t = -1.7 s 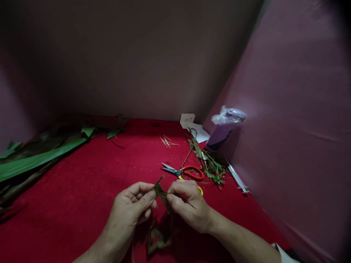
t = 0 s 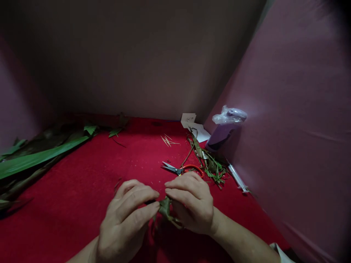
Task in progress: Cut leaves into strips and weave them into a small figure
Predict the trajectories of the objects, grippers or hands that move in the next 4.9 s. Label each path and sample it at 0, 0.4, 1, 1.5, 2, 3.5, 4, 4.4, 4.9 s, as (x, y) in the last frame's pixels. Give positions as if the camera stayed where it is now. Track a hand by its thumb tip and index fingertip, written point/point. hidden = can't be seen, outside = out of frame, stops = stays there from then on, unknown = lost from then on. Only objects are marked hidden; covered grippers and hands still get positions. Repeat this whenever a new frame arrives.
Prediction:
woven leaf-strip figure: (164, 206) (165, 208) (160, 194) (161, 197) (160, 196) (157, 195) (159, 192) (151, 175) (152, 177)
left hand: (149, 207)/(165, 211) (153, 208)/(170, 207) (160, 189)/(160, 190) (162, 189)/(163, 191) (161, 188)/(160, 193) (155, 181)/(156, 194) (157, 183)/(156, 197) (147, 175)/(146, 182) (150, 178)/(148, 182)
right hand: (174, 198)/(165, 195) (173, 199)/(164, 195) (168, 194)/(170, 204) (168, 197)/(170, 206) (167, 198)/(170, 207) (165, 194)/(168, 205) (166, 187)/(168, 197) (165, 184)/(164, 184) (173, 177)/(168, 174)

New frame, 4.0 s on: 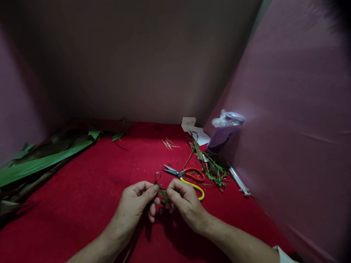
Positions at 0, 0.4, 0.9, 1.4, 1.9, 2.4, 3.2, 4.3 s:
woven leaf-strip figure: (162, 194) (153, 177) (155, 179) (162, 190) (160, 197) (158, 197) (158, 178) (158, 178)
left hand: (160, 185)/(159, 198) (150, 177)/(148, 184) (152, 180)/(151, 184) (160, 190)/(161, 190) (160, 187)/(159, 196) (159, 186)/(156, 197) (147, 175)/(152, 178) (152, 184)/(150, 188)
right hand: (168, 189)/(170, 199) (167, 186)/(166, 186) (175, 179)/(170, 176) (162, 197)/(166, 205) (161, 196)/(161, 213) (161, 196)/(161, 213) (166, 191)/(162, 198) (166, 188)/(163, 196)

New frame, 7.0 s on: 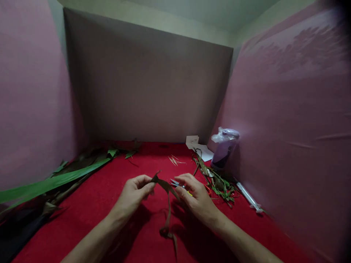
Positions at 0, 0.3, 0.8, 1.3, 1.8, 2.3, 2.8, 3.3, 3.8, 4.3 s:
woven leaf-strip figure: (159, 182) (169, 195) (172, 203) (170, 199) (170, 200) (167, 195) (169, 198) (168, 199) stops
left hand: (156, 183)/(156, 187) (156, 198)/(166, 194) (167, 206)/(173, 200) (170, 196)/(170, 205) (171, 194)/(168, 203) (168, 190)/(166, 198) (169, 194)/(168, 203) (168, 193)/(165, 204) (169, 194)/(167, 204) (170, 194)/(168, 206)
right hand: (176, 189)/(173, 183) (181, 200)/(176, 189) (184, 204)/(178, 201) (176, 198)/(177, 207) (175, 197)/(176, 206) (175, 200)/(176, 204) (173, 201)/(176, 211) (174, 200)/(176, 209) (173, 201)/(175, 206) (173, 203)/(175, 209)

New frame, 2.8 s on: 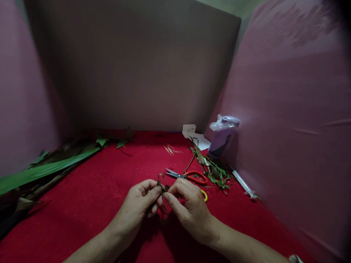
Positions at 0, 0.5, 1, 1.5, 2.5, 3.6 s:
right hand: (168, 193)/(171, 203) (169, 192)/(171, 201) (168, 193)/(170, 198) (168, 195)/(170, 201) (167, 191)/(168, 199) (163, 194)/(164, 187)

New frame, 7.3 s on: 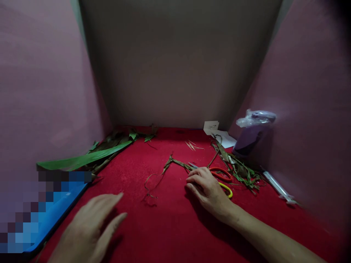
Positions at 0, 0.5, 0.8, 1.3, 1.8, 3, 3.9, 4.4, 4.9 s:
woven leaf-strip figure: (174, 161) (174, 161) (174, 161) (174, 161) (174, 161) (173, 161) (178, 158) (182, 156) (182, 156)

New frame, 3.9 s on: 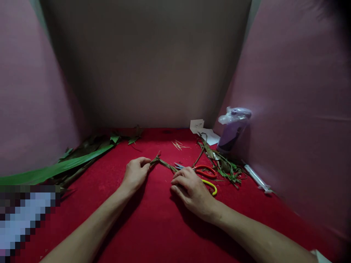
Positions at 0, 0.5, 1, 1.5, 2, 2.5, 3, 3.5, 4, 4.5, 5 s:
woven leaf-strip figure: (157, 162) (158, 160) (158, 160) (158, 160) (158, 160) (158, 160) (158, 160) (158, 160) (163, 160) (167, 160) (167, 160)
long bright green leaf: (64, 166) (64, 166) (64, 166) (64, 166) (46, 171) (99, 163) (147, 155) (148, 163) (134, 155) (159, 176) (162, 188)
right hand: (173, 186)/(170, 186) (173, 186)/(171, 187) (173, 187)/(171, 188) (173, 188)/(171, 189) (173, 188)/(170, 189) (173, 188)/(171, 189) (177, 179)/(172, 178) (176, 182)/(170, 183) (185, 176)/(180, 174) (174, 194)/(164, 185) (171, 198)/(163, 191)

